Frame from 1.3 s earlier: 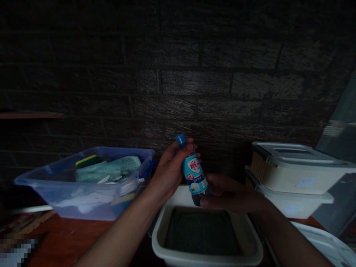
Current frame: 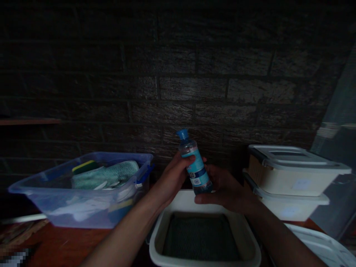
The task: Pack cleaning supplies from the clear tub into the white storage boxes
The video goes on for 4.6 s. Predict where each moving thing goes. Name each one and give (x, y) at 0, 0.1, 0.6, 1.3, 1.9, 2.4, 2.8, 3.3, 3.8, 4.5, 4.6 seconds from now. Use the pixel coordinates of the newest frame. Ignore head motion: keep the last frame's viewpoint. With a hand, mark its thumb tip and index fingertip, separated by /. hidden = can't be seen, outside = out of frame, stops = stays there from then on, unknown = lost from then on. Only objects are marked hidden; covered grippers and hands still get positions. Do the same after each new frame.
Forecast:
small blue-capped bottle: (195, 165) (195, 165) (196, 158) (197, 154) (213, 172) (212, 195) (213, 200) (212, 204) (208, 201) (201, 177) (202, 179)
left hand: (196, 155)/(197, 151) (196, 156)/(198, 152) (206, 173)/(203, 159) (207, 166)/(205, 156) (220, 193)/(219, 168) (221, 206)/(225, 189) (223, 219)/(225, 204) (228, 224)/(218, 210) (220, 193)/(220, 191) (200, 160)/(211, 173) (202, 163)/(211, 174)
right hand: (198, 204)/(192, 177) (197, 203)/(192, 175) (199, 197)/(196, 172) (202, 188)/(203, 174) (220, 186)/(217, 160) (219, 220)/(207, 187) (222, 224)/(209, 189) (232, 193)/(222, 166) (224, 161)/(216, 155) (222, 162)/(216, 154) (221, 161)/(217, 153)

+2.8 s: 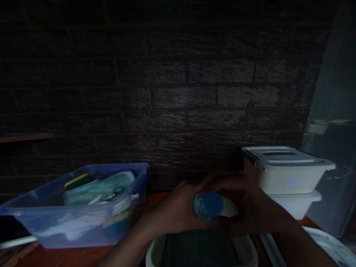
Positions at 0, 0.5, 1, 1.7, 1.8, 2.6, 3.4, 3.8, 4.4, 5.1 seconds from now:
small blue-capped bottle: (207, 205) (206, 210) (202, 208) (196, 184) (197, 185) (201, 187) (198, 209) (197, 224) (200, 231) (198, 223)
left hand: (218, 224)/(220, 209) (222, 229)/(213, 215) (214, 198)/(214, 196) (194, 166)/(206, 179) (197, 169)/(206, 180) (198, 204)/(199, 185) (189, 221)/(194, 195) (185, 238)/(198, 219) (189, 244)/(202, 237) (192, 223)/(194, 228)
right hand: (216, 229)/(200, 195) (223, 197)/(213, 171) (216, 166)/(209, 161) (215, 167)/(210, 159) (214, 166)/(211, 158) (218, 173)/(215, 170) (215, 225)/(205, 207) (211, 238)/(206, 224) (211, 238)/(208, 230) (207, 221)/(209, 225)

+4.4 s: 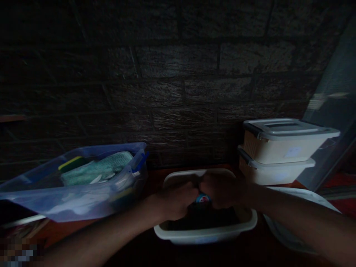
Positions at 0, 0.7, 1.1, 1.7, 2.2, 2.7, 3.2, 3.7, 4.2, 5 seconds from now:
left hand: (191, 210)/(204, 203) (193, 193)/(195, 196) (191, 195)/(196, 194) (186, 198)/(192, 192) (185, 197)/(191, 193) (185, 200)/(188, 194) (197, 171)/(200, 176) (197, 165)/(193, 174) (198, 168)/(194, 176) (202, 172)/(204, 176)
right hand: (212, 203)/(208, 197) (207, 190)/(209, 193) (208, 193)/(208, 192) (210, 191)/(209, 190) (214, 193)/(212, 191) (215, 198)/(213, 189) (201, 173)/(199, 167) (207, 160)/(210, 165) (213, 162)/(210, 168) (206, 165)/(208, 172)

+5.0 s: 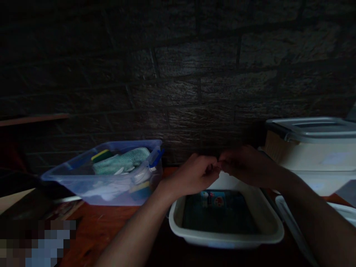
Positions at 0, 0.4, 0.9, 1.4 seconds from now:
right hand: (222, 166)/(224, 173) (221, 166)/(222, 172) (222, 165)/(221, 171) (217, 170)/(209, 166)

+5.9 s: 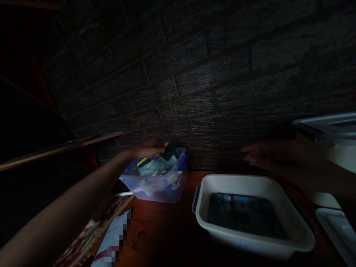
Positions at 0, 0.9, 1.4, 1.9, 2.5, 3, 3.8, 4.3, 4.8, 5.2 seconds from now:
yellow and green sponge: (166, 152) (236, 155) (235, 161) (235, 164) (234, 159) (234, 158) (236, 157) (239, 154) (238, 155) (233, 156)
left hand: (166, 152)/(167, 153) (241, 169)/(233, 148) (233, 167)/(235, 161) (229, 163)/(233, 157) (226, 155)/(231, 154) (235, 163)/(230, 151) (235, 164)/(231, 150) (233, 163)/(230, 149) (228, 157)/(229, 150) (231, 158)/(232, 157)
right hand: (252, 162)/(243, 152) (244, 160)/(235, 148) (239, 160)/(231, 158) (241, 160)/(229, 153) (239, 172)/(230, 149) (237, 167)/(230, 152) (240, 165)/(232, 149) (246, 153)/(237, 143) (244, 151)/(235, 143) (239, 156)/(233, 153)

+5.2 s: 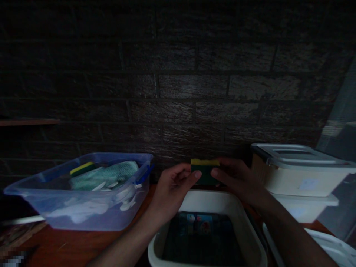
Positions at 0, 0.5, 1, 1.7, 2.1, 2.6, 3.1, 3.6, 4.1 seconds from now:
left hand: (203, 174)/(204, 172) (200, 177)/(199, 164) (198, 178)/(198, 172) (199, 182)/(201, 177) (199, 182)/(196, 178) (199, 182)/(198, 180) (194, 180)/(195, 173) (199, 182)/(204, 175) (208, 191)/(202, 159)
right hand: (211, 173)/(205, 169) (212, 179)/(208, 159) (215, 178)/(211, 158) (213, 186)/(204, 174) (213, 184)/(211, 173) (212, 180)/(210, 176) (222, 175)/(215, 169) (216, 183)/(213, 172) (217, 166)/(210, 160)

